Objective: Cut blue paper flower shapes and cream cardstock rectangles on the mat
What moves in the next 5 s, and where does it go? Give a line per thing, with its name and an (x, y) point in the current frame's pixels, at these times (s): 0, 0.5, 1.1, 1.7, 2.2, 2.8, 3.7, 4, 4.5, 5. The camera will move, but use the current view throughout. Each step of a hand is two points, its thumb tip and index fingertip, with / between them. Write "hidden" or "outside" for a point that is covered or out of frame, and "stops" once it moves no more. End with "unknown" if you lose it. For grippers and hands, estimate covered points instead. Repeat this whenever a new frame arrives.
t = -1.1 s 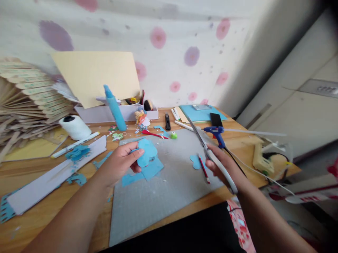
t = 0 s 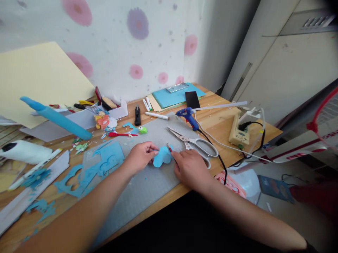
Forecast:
blue paper flower cutout: (162, 157) (169, 152) (170, 153) (169, 159) (152, 166) (154, 165) stops
blue paper offcut with jagged edges: (107, 166) (107, 166) (107, 166) (107, 166) (107, 166) (109, 182) (91, 193) (96, 180) (131, 168) (87, 192)
blue paper scrap with flower-shaped notch: (86, 181) (86, 181) (86, 181) (86, 181) (86, 181) (86, 181) (86, 181) (86, 181) (103, 184) (71, 196)
blue paper scrap with cutout hole: (69, 180) (69, 180) (69, 180) (69, 180) (69, 180) (69, 180) (69, 180) (69, 180) (62, 186) hidden
left hand: (159, 152)/(158, 152) (170, 160)/(167, 146) (171, 161)/(167, 149) (169, 166)/(166, 154) (120, 189)/(119, 175) (105, 189)/(111, 178) (92, 205)/(96, 208) (74, 207)/(76, 210) (92, 193)/(91, 179) (62, 194)/(66, 183)
right hand: (177, 164)/(173, 158) (184, 155)/(183, 151) (180, 159)/(179, 151) (173, 164)/(166, 152) (155, 169)/(148, 163) (118, 175)/(102, 176) (103, 187)/(109, 189) (114, 170)/(109, 172) (133, 161)/(136, 164) (94, 178)/(102, 178)

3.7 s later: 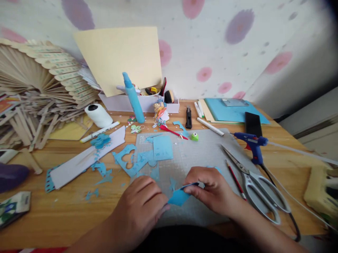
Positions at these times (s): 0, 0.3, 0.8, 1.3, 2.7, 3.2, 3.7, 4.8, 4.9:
blue paper offcut with jagged edges: (181, 195) (190, 185) (194, 176) (167, 187) (195, 160) hidden hidden (223, 143) (222, 142)
blue paper rectangle: (163, 147) (163, 147) (163, 147) (163, 147) (163, 147) (163, 147) (163, 147) (177, 147) (178, 148)
blue paper scrap with flower-shaped notch: (149, 171) (149, 171) (148, 169) (133, 173) (139, 166) (150, 168) (159, 169) (123, 156) (123, 156)
blue paper scrap with cutout hole: (126, 159) (126, 159) (119, 155) hidden hidden (108, 180) stops
left hand: (167, 202)/(167, 205) (152, 196)/(153, 199) (140, 175)/(141, 161) (131, 170)/(132, 159) (135, 161)/(131, 149) (188, 209)/(190, 179) (156, 173)/(155, 163) (167, 162)/(167, 143) (173, 163)/(172, 142)
right hand: (184, 191)/(185, 194) (197, 179)/(197, 180) (194, 167)/(194, 171) (168, 173)/(171, 175) (204, 162)/(209, 159) unknown

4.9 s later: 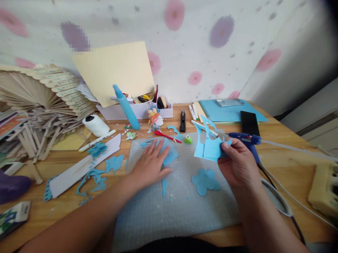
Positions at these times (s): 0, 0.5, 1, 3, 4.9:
blue paper offcut with jagged edges: (209, 144) (210, 143) (210, 142) hidden (191, 161)
blue paper rectangle: (170, 153) (137, 155) (110, 171) (86, 174) (97, 168)
left hand: (167, 168)/(166, 147) (143, 166)/(144, 154) (188, 203)/(188, 172) (125, 178)/(116, 162) (143, 160)/(145, 153)

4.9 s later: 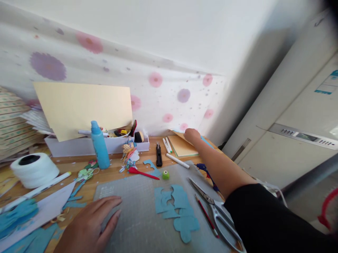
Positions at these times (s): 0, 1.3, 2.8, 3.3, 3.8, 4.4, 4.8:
cream cardstock sheet: (181, 135) outside hidden hidden outside outside (129, 252)
blue paper offcut with jagged edges: (172, 201) (172, 201) (171, 202) (180, 199) stops
left hand: (121, 214)/(122, 203) outside unknown
right hand: (184, 136)/(186, 133) outside (168, 200)/(162, 201) (184, 177)/(176, 172) outside (159, 225)/(152, 212) (159, 218)/(153, 208)

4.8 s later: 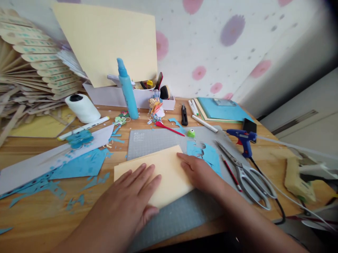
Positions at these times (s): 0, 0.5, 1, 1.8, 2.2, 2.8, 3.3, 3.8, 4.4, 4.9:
left hand: (150, 203)/(160, 180) (156, 203)/(164, 178) (160, 204)/(164, 178) (156, 190)/(158, 172) (154, 202)/(157, 171) (143, 229)/(155, 173) (133, 237)/(150, 180) (135, 245)/(151, 184) (159, 212)/(167, 182) (157, 210)/(166, 183)
right hand: (182, 163)/(176, 155) (183, 161)/(177, 154) (182, 162)/(177, 154) (165, 219)/(159, 192) outside/(163, 200) (199, 210)/(193, 185) (200, 205)/(191, 184) (212, 206)/(206, 190) (180, 168)/(172, 165) (191, 128)/(192, 124)

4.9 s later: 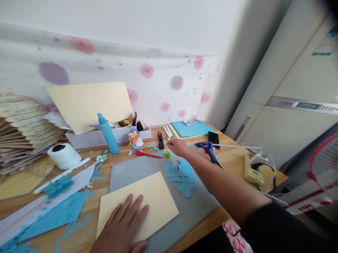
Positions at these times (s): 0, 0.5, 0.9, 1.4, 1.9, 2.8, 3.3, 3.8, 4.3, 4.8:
cream cardstock sheet: (138, 209) (135, 218) (136, 218) (138, 218) (139, 218) (142, 224) (144, 228) (144, 233) stops
black utility knife: (161, 140) (161, 135) (207, 200) (211, 230) (210, 239) outside outside outside outside (227, 252)
left hand: (143, 242)/(149, 209) (137, 251)/(146, 219) (148, 252)/(151, 208) unknown
right hand: (166, 150)/(166, 147) (161, 140)/(163, 136) (218, 207)/(204, 197) (231, 241)/(211, 224) (229, 249)/(209, 232) outside outside outside/(218, 252) outside outside/(236, 249)

